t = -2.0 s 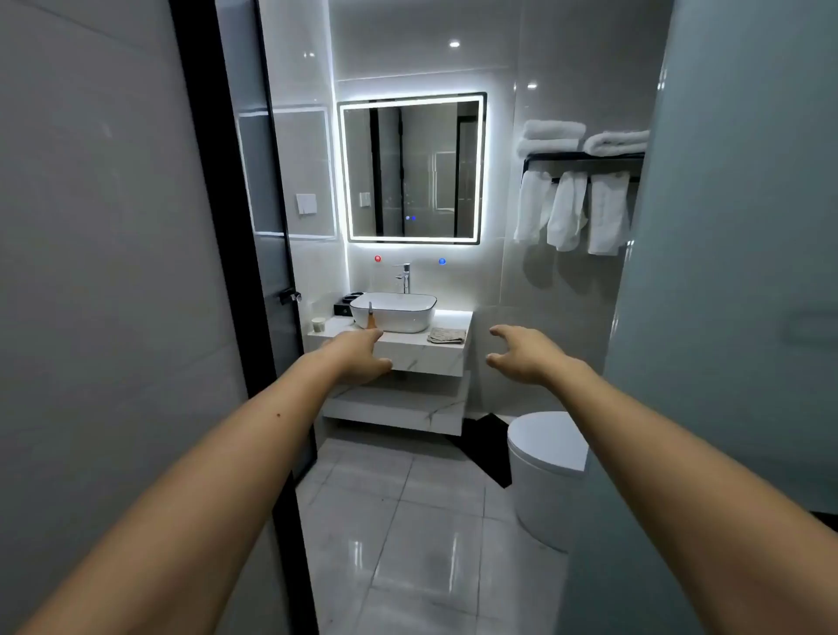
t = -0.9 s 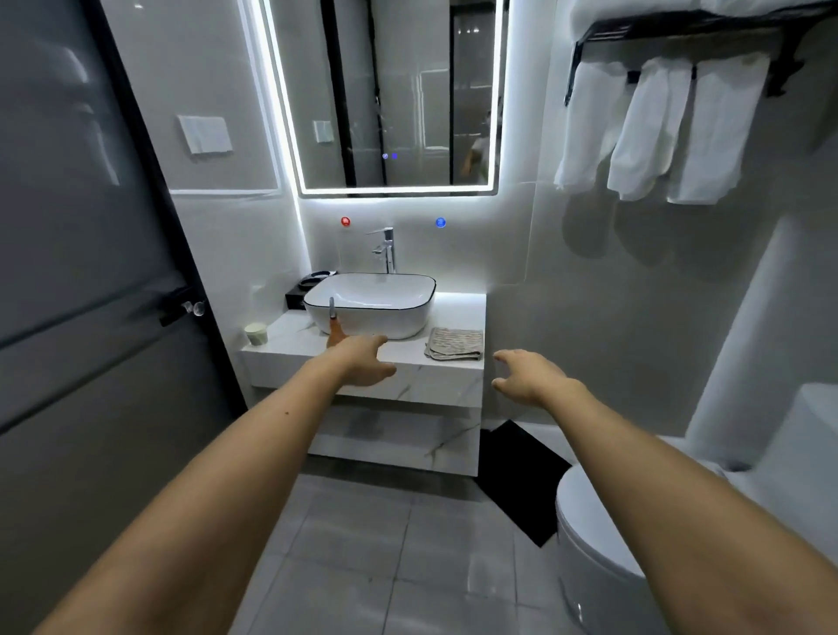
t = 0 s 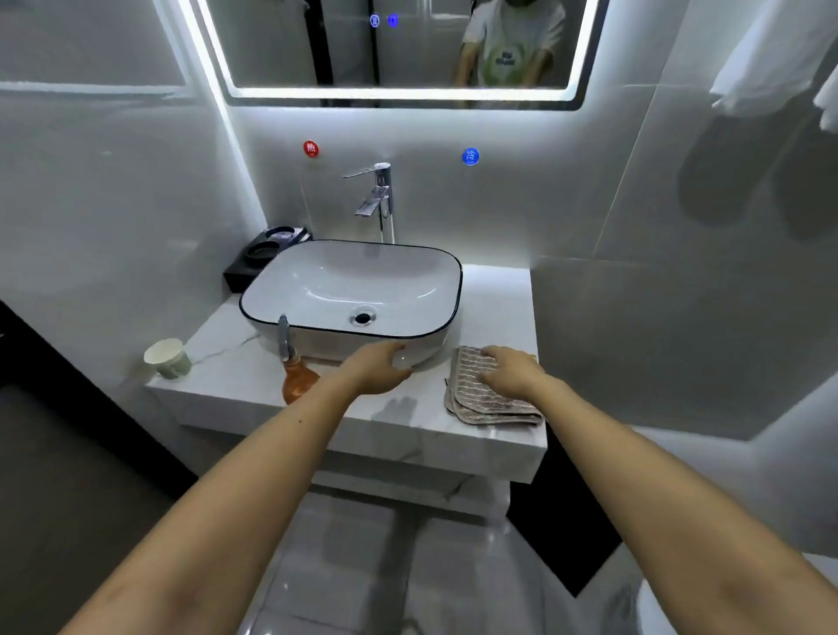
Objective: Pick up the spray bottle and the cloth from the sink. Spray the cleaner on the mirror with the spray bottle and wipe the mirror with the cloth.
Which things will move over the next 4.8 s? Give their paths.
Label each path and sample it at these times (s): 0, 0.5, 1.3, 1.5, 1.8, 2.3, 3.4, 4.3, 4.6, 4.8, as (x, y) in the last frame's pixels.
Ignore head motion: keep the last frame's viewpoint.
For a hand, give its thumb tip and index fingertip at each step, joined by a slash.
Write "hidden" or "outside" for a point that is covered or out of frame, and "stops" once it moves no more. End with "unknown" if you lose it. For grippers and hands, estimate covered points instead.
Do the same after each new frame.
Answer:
orange spray bottle with grey trigger head: (296, 371) (296, 371) (310, 374) (331, 376) (397, 391) (422, 395) (449, 340) (375, 220) (320, 185) (306, 174)
brown striped cloth: (492, 389) (492, 389) (492, 389) (492, 389) (492, 389) (496, 385) (491, 318) (447, 190) (397, 159) (390, 149)
left hand: (409, 366)/(401, 340) (308, 342)/(290, 317) (319, 351)/(300, 337) (342, 343)/(328, 340) (409, 352)/(399, 343) (439, 360)/(431, 353) (470, 298)/(464, 292) (391, 162)/(383, 161) (334, 125)/(329, 125) (319, 117)/(316, 112)
right hand: (482, 372)/(482, 347) (393, 374)/(393, 358) (421, 387)/(421, 379) (435, 385)/(434, 378) (475, 397)/(476, 374) (486, 402)/(481, 380) (511, 310)/(504, 300) (459, 162)/(465, 166) (408, 132)/(411, 126) (393, 120)/(399, 116)

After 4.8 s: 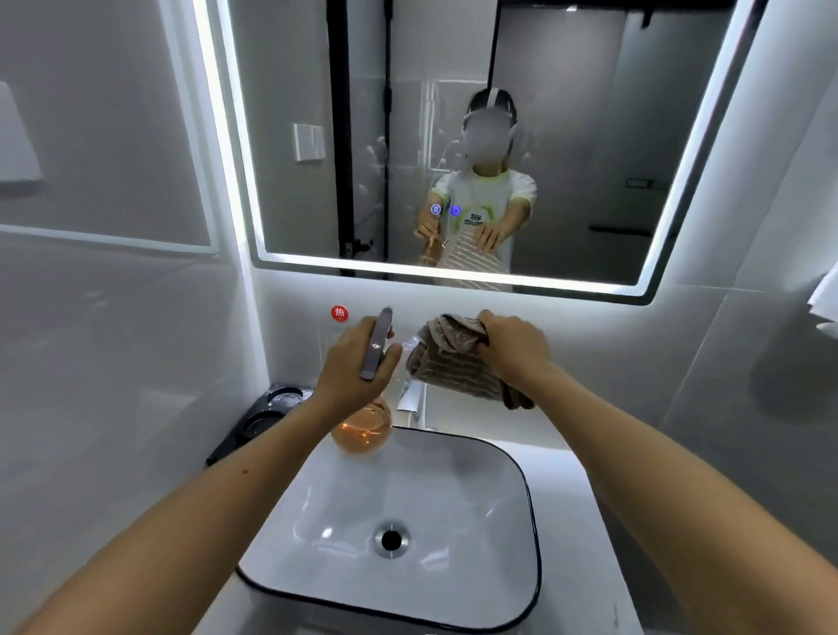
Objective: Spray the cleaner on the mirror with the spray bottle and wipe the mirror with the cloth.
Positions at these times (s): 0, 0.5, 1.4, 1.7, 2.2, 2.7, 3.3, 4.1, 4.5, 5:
orange spray bottle with grey trigger head: (367, 399) (379, 304) (405, 248) (391, 243) (400, 244) (408, 239) (415, 249) (412, 240) (445, 208) (407, 209)
brown striped cloth: (465, 359) (472, 279) (477, 245) (476, 242) (474, 242) (472, 211) (488, 214) (491, 186) (538, 158) (473, 185)
left hand: (399, 341)/(389, 326) (407, 255)/(395, 255) (414, 183)/(408, 198) (413, 178)/(413, 198) (420, 180)/(417, 199) (425, 183)/(426, 189) (434, 193)/(436, 193) (432, 186)/(434, 191) (457, 155)/(463, 154) (419, 151)/(420, 161)
right hand: (479, 334)/(482, 326) (486, 263)/(488, 255) (493, 217)/(492, 213) (487, 211)/(489, 205) (493, 208)/(489, 203) (498, 173)/(487, 144) (472, 247)/(475, 223) (450, 189)/(479, 146) (522, 134)/(551, 103) (455, 172)/(468, 137)

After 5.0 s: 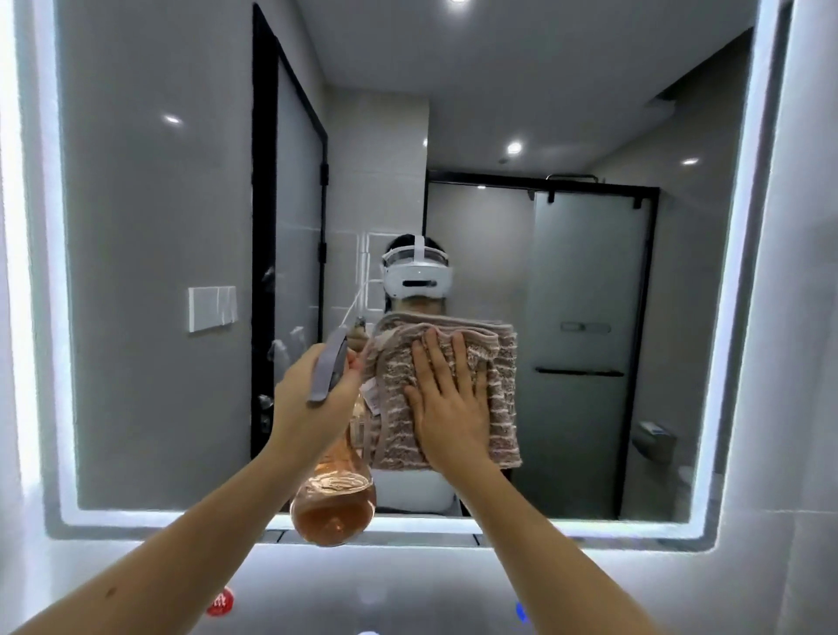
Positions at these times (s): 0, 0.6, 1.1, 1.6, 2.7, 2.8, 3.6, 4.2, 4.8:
orange spray bottle with grey trigger head: (335, 456) (235, 446) (164, 436) (112, 464) outside outside (51, 435) (185, 300) (131, 373)
brown striped cloth: (440, 394) (410, 346) (382, 274) (345, 380) (204, 250) (199, 256) (258, 275) (430, 143) (393, 202)
left hand: (356, 357)/(357, 371) (275, 336)/(273, 351) (206, 327)/(200, 342) (142, 352)/(147, 357) (12, 342)/(22, 346) (1, 343)/(13, 342) (96, 326)/(98, 333) (210, 205)/(208, 210) (190, 267)/(187, 280)
right hand: (412, 378)/(429, 329) (373, 341)/(380, 291) (347, 256)/(356, 206) (302, 374)/(299, 338) (152, 248)/(155, 198) (144, 256)/(147, 206) (218, 273)/(211, 232) (398, 118)/(403, 65) (349, 182)/(351, 131)

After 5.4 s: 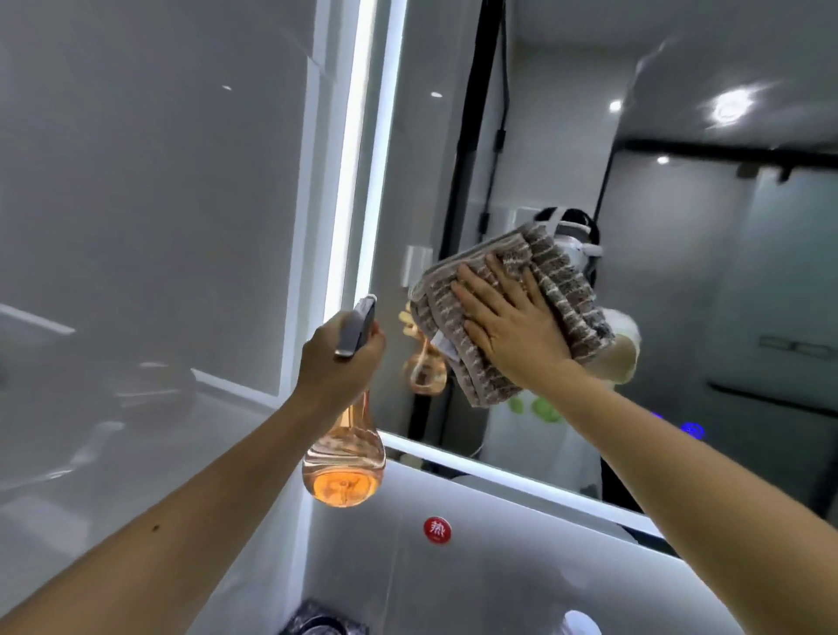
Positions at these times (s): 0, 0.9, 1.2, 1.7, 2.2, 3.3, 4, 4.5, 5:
orange spray bottle with grey trigger head: (347, 422) (324, 466) (417, 428) (564, 428) (504, 398) (335, 362) (288, 398) (551, 428) (737, 518)
brown striped cloth: (508, 314) (504, 378) (556, 401) (804, 437) (756, 325) (562, 308) (452, 323) (790, 303) outside
left hand: (379, 327)/(376, 337) (363, 375)/(354, 388) (455, 339)/(450, 353) (618, 324)/(622, 348) (553, 297)/(546, 307) (368, 264)/(370, 270) (332, 302)/(336, 308) (570, 332)/(587, 322) (739, 410)/(783, 408)
right hand: (471, 321)/(462, 283) (462, 376)/(453, 345) (520, 401)/(506, 365) (750, 423)/(736, 367) (689, 307)/(703, 248) (516, 315)/(517, 272) (438, 342)/(422, 303) (763, 312)/(764, 255) outside

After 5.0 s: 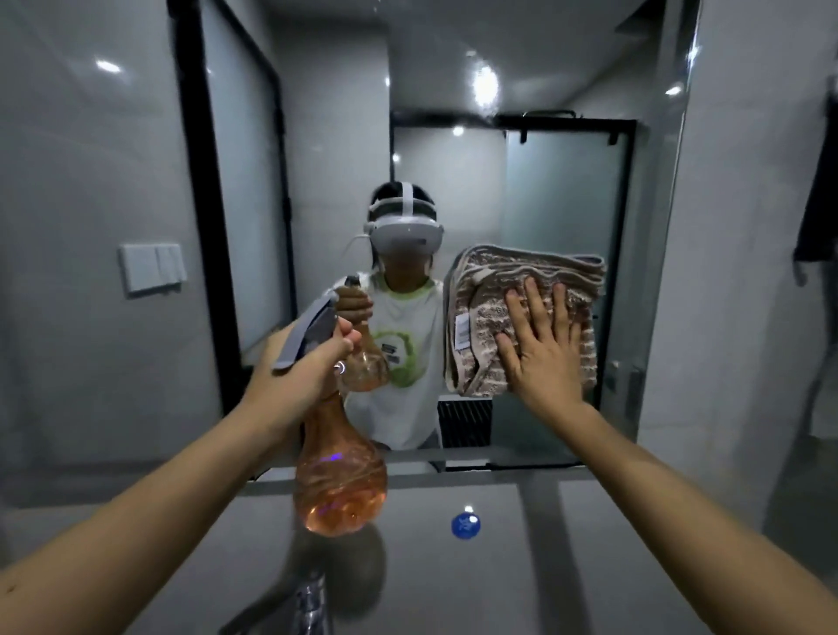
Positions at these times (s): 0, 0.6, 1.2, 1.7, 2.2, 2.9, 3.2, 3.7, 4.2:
orange spray bottle with grey trigger head: (334, 432) (279, 281) (218, 192) (10, 136) (118, 86) (53, 125) outside outside (168, 272)
brown striped cloth: (525, 322) (493, 214) (470, 76) (256, 6) (421, 0) outside outside (153, 53) (465, 120)
left hand: (343, 341)/(350, 331) (304, 166)/(307, 161) (237, 60)/(248, 55) outside outside outside outside outside (182, 173)/(191, 161)
right hand: (498, 331)/(519, 286) (446, 204)/(478, 150) (419, 58)/outside outside outside outside outside (104, 51)/outside (427, 115)/(439, 63)

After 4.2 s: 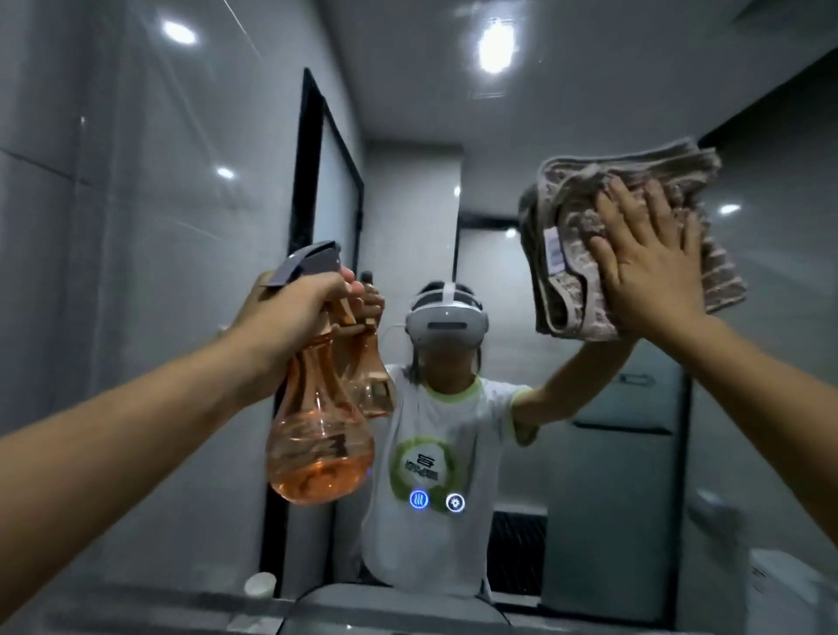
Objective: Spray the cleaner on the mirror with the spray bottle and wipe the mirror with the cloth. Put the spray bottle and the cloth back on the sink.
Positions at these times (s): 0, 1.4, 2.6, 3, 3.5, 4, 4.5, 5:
orange spray bottle with grey trigger head: (317, 386) (255, 558) outside outside outside hidden hidden hidden
brown striped cloth: (628, 242) (508, 380) outside outside outside outside hidden hidden
left hand: (349, 284)/(363, 273) (304, 436)/(315, 423) outside outside outside outside unknown
right hand: (589, 236)/(597, 188) (442, 397)/(460, 335) outside/(639, 612) outside outside outside unknown

